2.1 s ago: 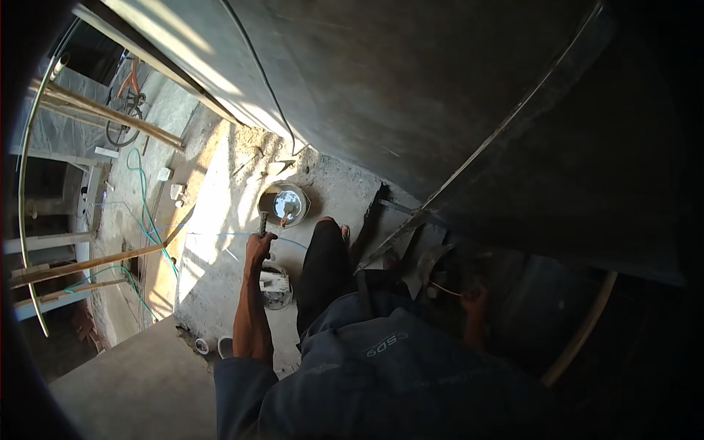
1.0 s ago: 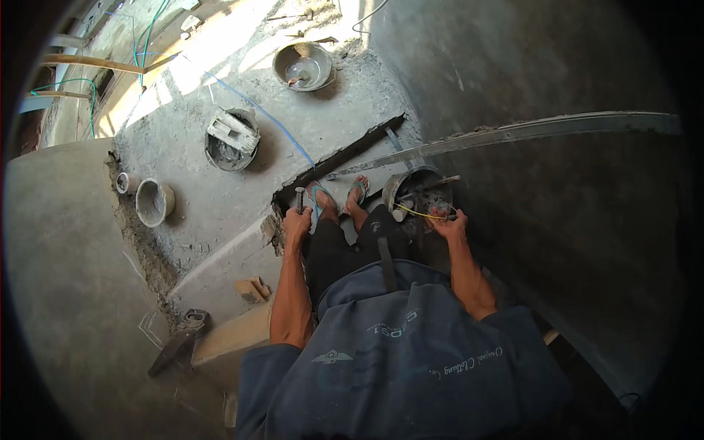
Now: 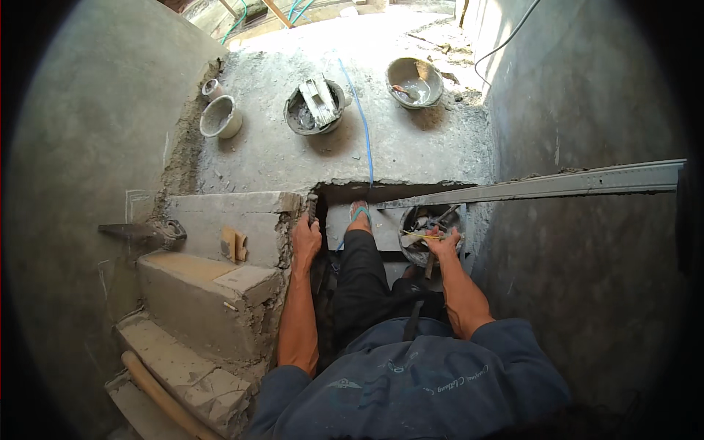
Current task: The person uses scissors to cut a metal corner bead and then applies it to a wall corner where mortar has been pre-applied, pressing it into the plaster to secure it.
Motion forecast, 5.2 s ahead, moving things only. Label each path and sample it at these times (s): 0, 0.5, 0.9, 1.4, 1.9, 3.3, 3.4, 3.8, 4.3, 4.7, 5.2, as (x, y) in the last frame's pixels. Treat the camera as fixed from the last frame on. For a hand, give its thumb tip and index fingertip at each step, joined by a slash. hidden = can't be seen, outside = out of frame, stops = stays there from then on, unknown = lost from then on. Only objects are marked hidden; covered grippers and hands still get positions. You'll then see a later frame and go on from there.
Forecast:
steel chisel: (311, 211) (330, 232) (341, 193) (355, 169) (343, 164) stops
left hand: (314, 222)/(311, 218) (335, 240)/(330, 239) (343, 200)/(337, 197) (353, 174)/(353, 168) (338, 164)/(343, 159) (425, 266)/(424, 259) (425, 265)/(424, 258) (425, 265)/(423, 259) stops
right hand: (454, 228)/(440, 231) (434, 229)/(427, 232) (435, 273)/(431, 275) (448, 293)/(445, 295) (441, 283)/(436, 286) (424, 231)/(423, 238) (424, 230)/(422, 237) (429, 228)/(433, 232) (427, 234)/(425, 242) (423, 228)/(421, 243) (445, 237)/(443, 243)

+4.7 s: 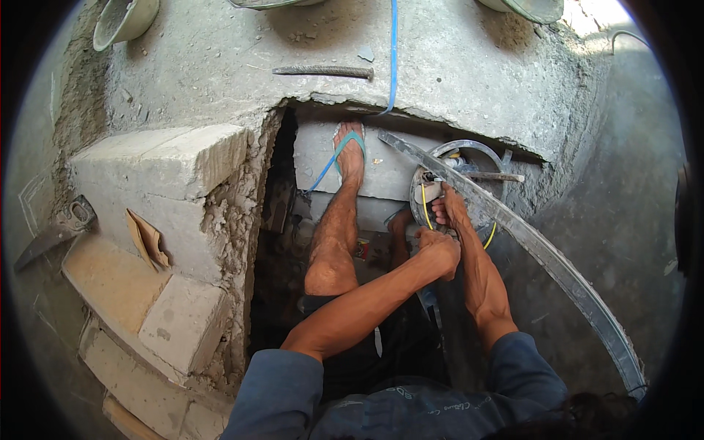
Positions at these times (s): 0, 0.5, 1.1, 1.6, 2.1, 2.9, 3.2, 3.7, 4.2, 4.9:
metal-cutting scissors: hidden hidden hidden hidden hidden (531, 221) (513, 184) (518, 174) (525, 327) (547, 416)
short metal corner bead: (506, 165) (506, 165) (506, 165) (506, 165) (506, 165) (506, 165) (506, 165) (515, 183) (539, 355) hidden
left hand: (445, 272)/(442, 250) (445, 276)/(443, 253) (439, 276)/(439, 257) (448, 274)/(452, 247) (447, 274)/(445, 250) (442, 270)/(437, 244) (434, 262)/(431, 229) (429, 254)/(425, 227) (441, 249)/(427, 242) (533, 293)/(533, 286)
right hand: (444, 183)/(435, 203) (469, 201)/(462, 206) (452, 188)/(449, 189) (464, 195)/(465, 200) (454, 204)/(454, 208) (506, 220)/(509, 222) (502, 184)/(506, 189) (507, 182)/(509, 183) (520, 319)/(531, 311) outside

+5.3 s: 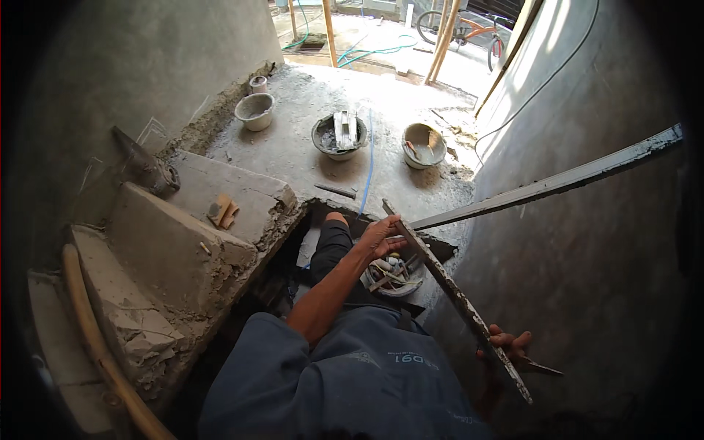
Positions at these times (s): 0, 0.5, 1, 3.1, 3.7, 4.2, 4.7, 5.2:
metal-cutting scissors: (536, 366) (470, 328) (436, 307) (378, 200) (417, 288) (435, 309) (441, 313) hidden
short metal corner bead: (453, 294) (362, 200) (345, 175) (341, 194) (261, 184) (256, 193) stops
left hand: (396, 216)/(400, 221) (317, 145)/(324, 134) (323, 149)/(330, 128) (355, 230)/(356, 228) (284, 202)/(275, 210) (278, 212)/(267, 213) (272, 205)/(252, 203) (385, 209)/(379, 190)
right hand: (524, 340)/(512, 332) (431, 321)/(433, 322) (426, 313)/(429, 316) (368, 206)/(365, 217) (407, 294)/(406, 303) (425, 313)/(424, 322) (430, 312)/(426, 321) (422, 304)/(420, 313)

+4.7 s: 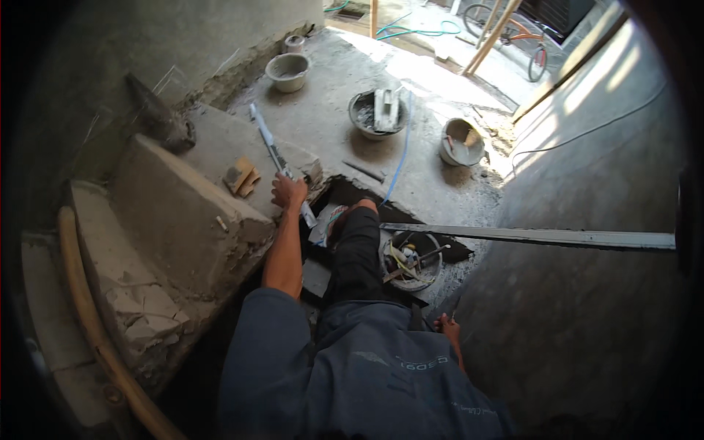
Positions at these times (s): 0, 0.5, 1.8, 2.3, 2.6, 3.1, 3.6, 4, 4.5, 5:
metal-cutting scissors: (452, 315) hidden hidden (434, 278) (436, 261) (440, 273) (432, 318) hidden hidden hidden
long metal corner bead: (523, 235) (523, 235) (438, 92) (385, 47) (370, 61) (356, 51) (370, 124) (368, 157) (353, 167) (352, 157)
left hand: (298, 180)/(275, 175) (421, 206)/(419, 184) (441, 111)/(444, 106) outside outside outside/(361, 0) (357, 64)/(365, 76) (363, 111)/(368, 120) (361, 138)/(359, 148) (351, 116)/(354, 123)
right hand: (442, 313)/(436, 320) (435, 302)/(430, 310) (415, 322)/(409, 328) (425, 280)/(424, 283) (423, 269)/(426, 270) (415, 295)/(431, 284) (416, 327)/(427, 322) (420, 358)/(433, 356) (431, 365)/(435, 366) (420, 347)/(434, 343)

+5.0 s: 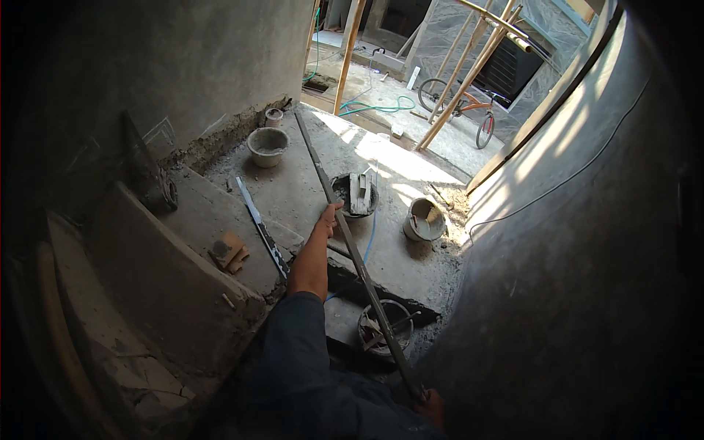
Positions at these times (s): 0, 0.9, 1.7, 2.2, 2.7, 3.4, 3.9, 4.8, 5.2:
metal-cutting scissors: hidden (396, 329) (438, 365) (445, 339) (433, 330) (417, 310) (423, 313) (425, 381) (421, 373)
long metal corner bead: (351, 242) (344, 237) (381, 279) (371, 278) (364, 276) (353, 261) (362, 256) (365, 271) (373, 274)
left hand: (343, 202)/(342, 208) (386, 324)/(398, 337) (397, 312)/(397, 320) (397, 320)/(391, 329) (397, 326)/(396, 330) (392, 328)/(397, 329) (401, 318)/(407, 324) (385, 315)/(392, 328) (394, 315)/(399, 326)
right hand: (413, 401)/(424, 397) (387, 344)/(401, 343) (438, 369)/(429, 379) (450, 338)/(429, 339) (436, 325)/(418, 324) (415, 303)/(408, 314) (425, 303)/(417, 307) (423, 387)/(431, 383) (413, 381)/(416, 388)

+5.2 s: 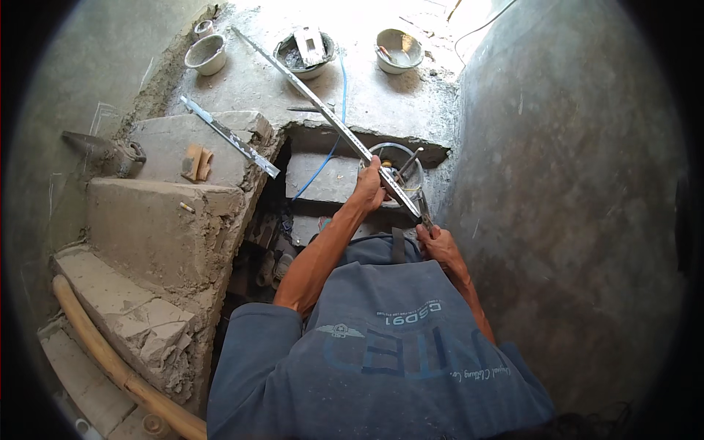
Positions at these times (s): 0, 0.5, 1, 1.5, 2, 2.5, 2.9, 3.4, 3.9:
metal-cutting scissors: (426, 219) (431, 230) (461, 223) (455, 240) (439, 239) (437, 246) stops
left hand: (371, 154)/(384, 165) (385, 154)/(392, 161) (388, 152)/(394, 162) (389, 163)/(388, 167) stops
right hand: (418, 231)/(425, 238) (424, 225)/(425, 242) (448, 226)/(457, 235) (443, 236)/(447, 245) (433, 250)/(439, 256) (435, 259)/(442, 262) stops

